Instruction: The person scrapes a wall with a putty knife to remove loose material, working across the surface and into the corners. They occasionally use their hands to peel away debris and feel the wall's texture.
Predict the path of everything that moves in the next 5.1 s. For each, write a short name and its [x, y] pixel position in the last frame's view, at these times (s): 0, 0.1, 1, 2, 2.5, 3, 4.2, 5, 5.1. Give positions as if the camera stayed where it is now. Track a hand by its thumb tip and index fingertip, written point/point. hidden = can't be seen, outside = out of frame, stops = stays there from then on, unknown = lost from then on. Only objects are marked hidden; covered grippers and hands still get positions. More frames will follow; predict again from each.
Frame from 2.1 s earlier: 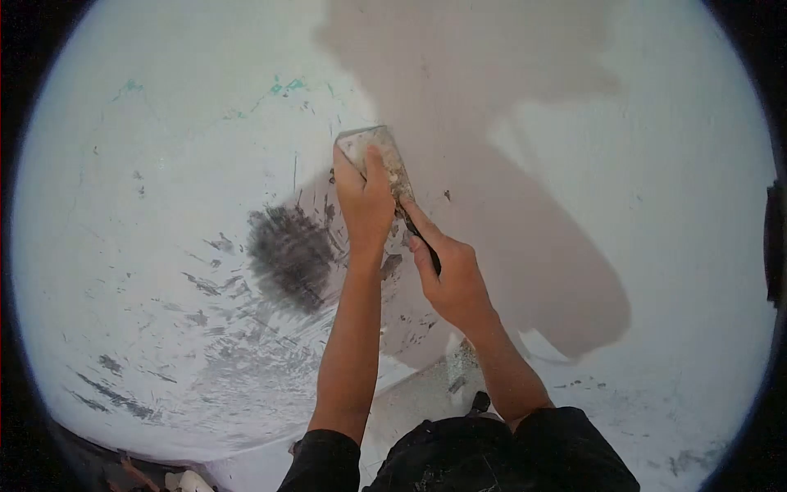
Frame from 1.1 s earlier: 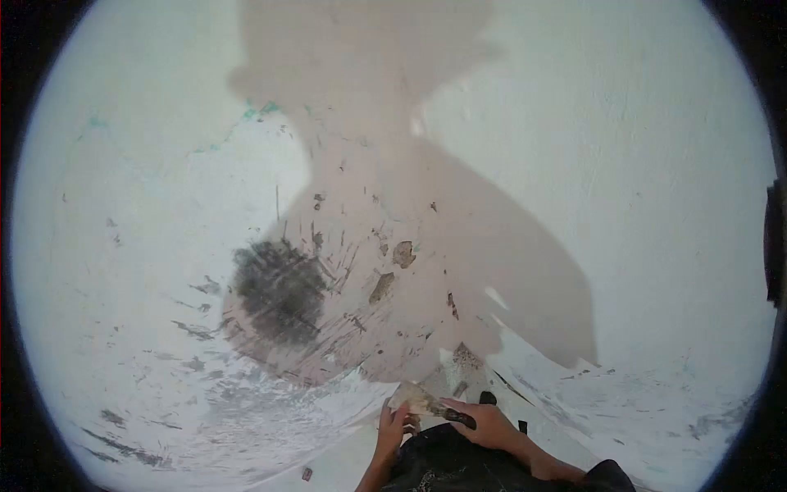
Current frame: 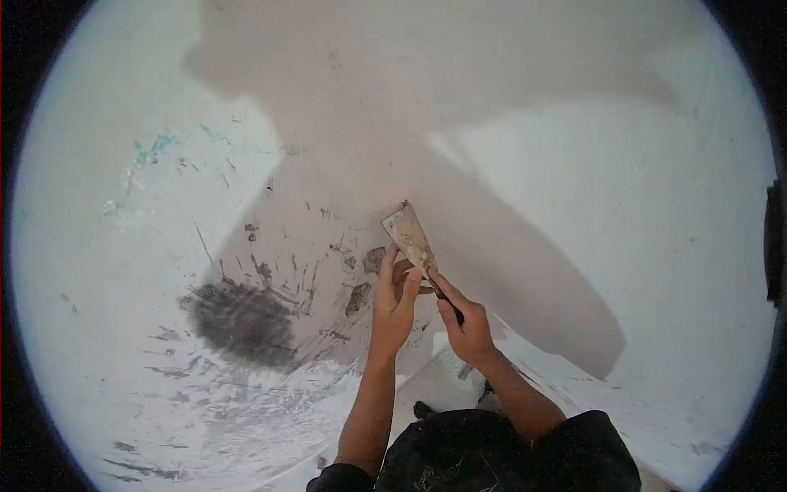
putty knife with black handle: [421, 253] [420, 255] [426, 256] [425, 253] [415, 272] [415, 285] [385, 285] [385, 271] [383, 282]
left hand: [415, 269]/[397, 245] [419, 270]/[397, 240] [435, 271]/[409, 233] [427, 276]/[408, 237] [421, 295]/[404, 259] [394, 264]/[400, 262] [369, 263]/[380, 281] [367, 256]/[376, 272] [365, 258]/[375, 273]
right hand: [440, 299]/[438, 267] [440, 300]/[438, 267] [442, 295]/[430, 276] [431, 297]/[427, 274] [426, 320]/[429, 290] [440, 324]/[434, 298] [412, 325]/[401, 300] stops

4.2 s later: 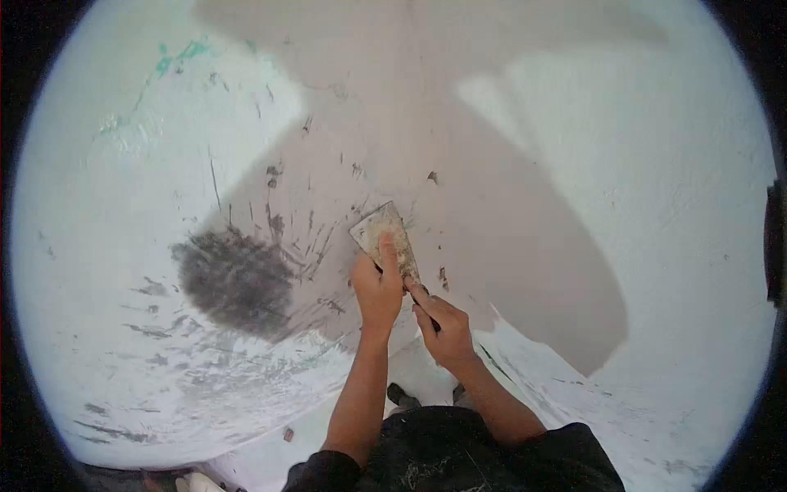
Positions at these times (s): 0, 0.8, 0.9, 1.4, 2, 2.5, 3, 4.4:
putty knife with black handle: [401, 258] [405, 244] [401, 255] [396, 253] [392, 256] [390, 237] [395, 253] [407, 234]
left hand: [391, 233]/[396, 253] [391, 224]/[394, 244] [388, 226]/[393, 244] [382, 234]/[390, 251] [376, 231]/[384, 252] [372, 218]/[382, 236] [381, 228]/[390, 241] [393, 219]/[396, 239]
right hand: [421, 305]/[415, 277] [418, 301]/[415, 270] [419, 304]/[414, 275] [413, 308]/[408, 275] [410, 310]/[403, 279] [408, 296]/[402, 263] [414, 308]/[409, 279] [420, 294]/[415, 263]

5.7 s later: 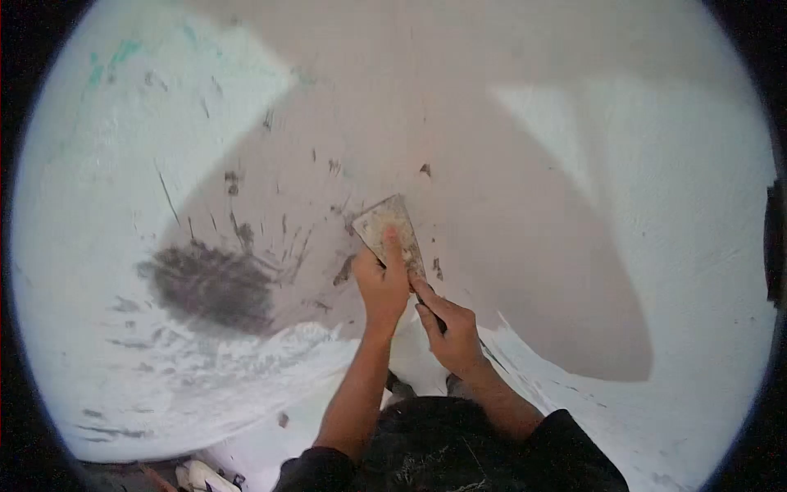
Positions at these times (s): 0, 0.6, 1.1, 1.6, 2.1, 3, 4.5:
putty knife with black handle: [405, 256] [413, 244] [414, 250] [421, 239] [423, 243] [408, 254] [405, 230]
left hand: [393, 227]/[400, 248] [402, 215]/[399, 240] [404, 218]/[407, 246] [411, 210]/[417, 233] [413, 216]/[416, 238] [394, 228]/[402, 245] [389, 205]/[395, 234]
right hand: [421, 307]/[418, 274] [425, 292]/[424, 259] [433, 296]/[430, 262] [437, 288]/[436, 255] [438, 295]/[437, 259] [423, 304]/[421, 270] [424, 295]/[421, 261]

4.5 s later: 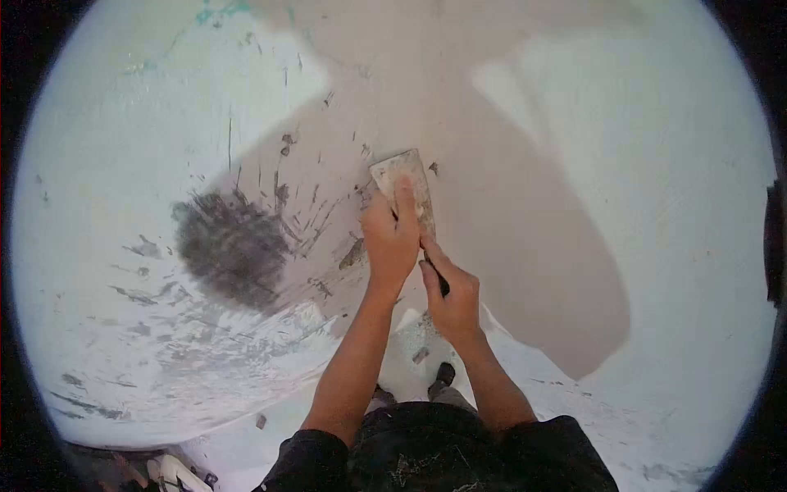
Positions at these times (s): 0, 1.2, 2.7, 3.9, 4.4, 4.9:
putty knife with black handle: [416, 213] [415, 234] [417, 237] [418, 237] [430, 225] [439, 223]
left hand: [407, 187]/[407, 216] [402, 204]/[406, 220] [414, 219]/[418, 219] [415, 218]/[421, 216] [430, 205]/[435, 210] [437, 203]/[440, 206]
right hand: [427, 274]/[426, 242] [423, 286]/[422, 254] [433, 275]/[423, 263] [438, 279]/[427, 265] [448, 261]/[437, 248] [457, 261]/[443, 247]

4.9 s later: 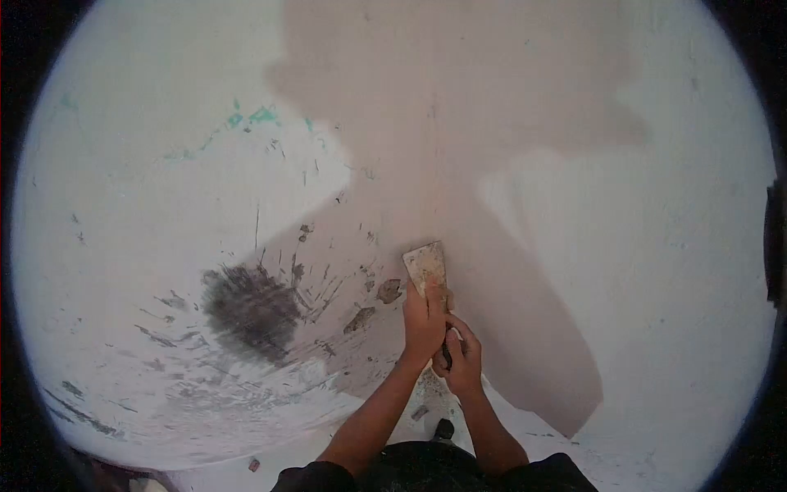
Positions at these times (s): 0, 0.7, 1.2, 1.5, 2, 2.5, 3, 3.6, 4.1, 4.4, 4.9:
putty knife with black handle: [434, 296] [429, 293] [432, 294] [440, 294] [428, 297] [411, 321] [409, 312] [401, 325] [391, 328] [388, 312] [387, 310]
left hand: [432, 280]/[435, 282] [431, 281]/[424, 277] [436, 279]/[426, 281] [444, 282]/[433, 279] [432, 283]/[426, 283] [410, 306]/[418, 312] [404, 298]/[409, 303] [399, 311]/[408, 313] [383, 317]/[401, 322] [381, 305]/[394, 306] [380, 305]/[390, 301]
right hand: [450, 330]/[439, 317] [449, 325]/[431, 315] [440, 329]/[428, 314] [448, 328]/[431, 319] [447, 326]/[428, 314] [425, 358]/[418, 345] [420, 345]/[414, 334] [416, 356]/[408, 346] [408, 361]/[402, 348] [406, 349]/[399, 337] [407, 347]/[398, 335]

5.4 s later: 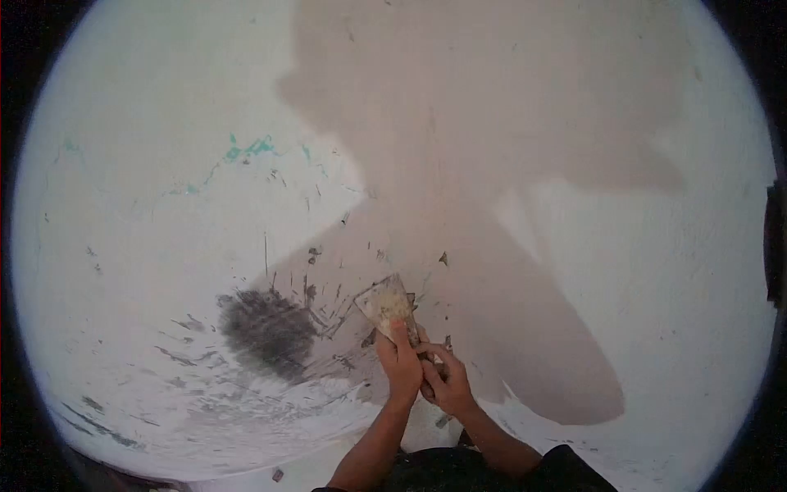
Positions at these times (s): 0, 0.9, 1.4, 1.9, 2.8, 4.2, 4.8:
putty knife with black handle: [401, 327] [405, 328] [398, 313] [398, 326] [398, 317] [399, 320] [421, 445]
left hand: [396, 315]/[404, 307] [396, 318]/[401, 313] [393, 305]/[399, 300] [395, 315]/[402, 312] [396, 303]/[396, 297] [393, 317]/[395, 311] [389, 433]/[402, 426]
right hand: [424, 360]/[415, 349] [428, 364]/[420, 352] [424, 351]/[416, 339] [424, 362]/[415, 350] [425, 355]/[416, 343] [428, 366]/[421, 353] [409, 465]/[397, 443]

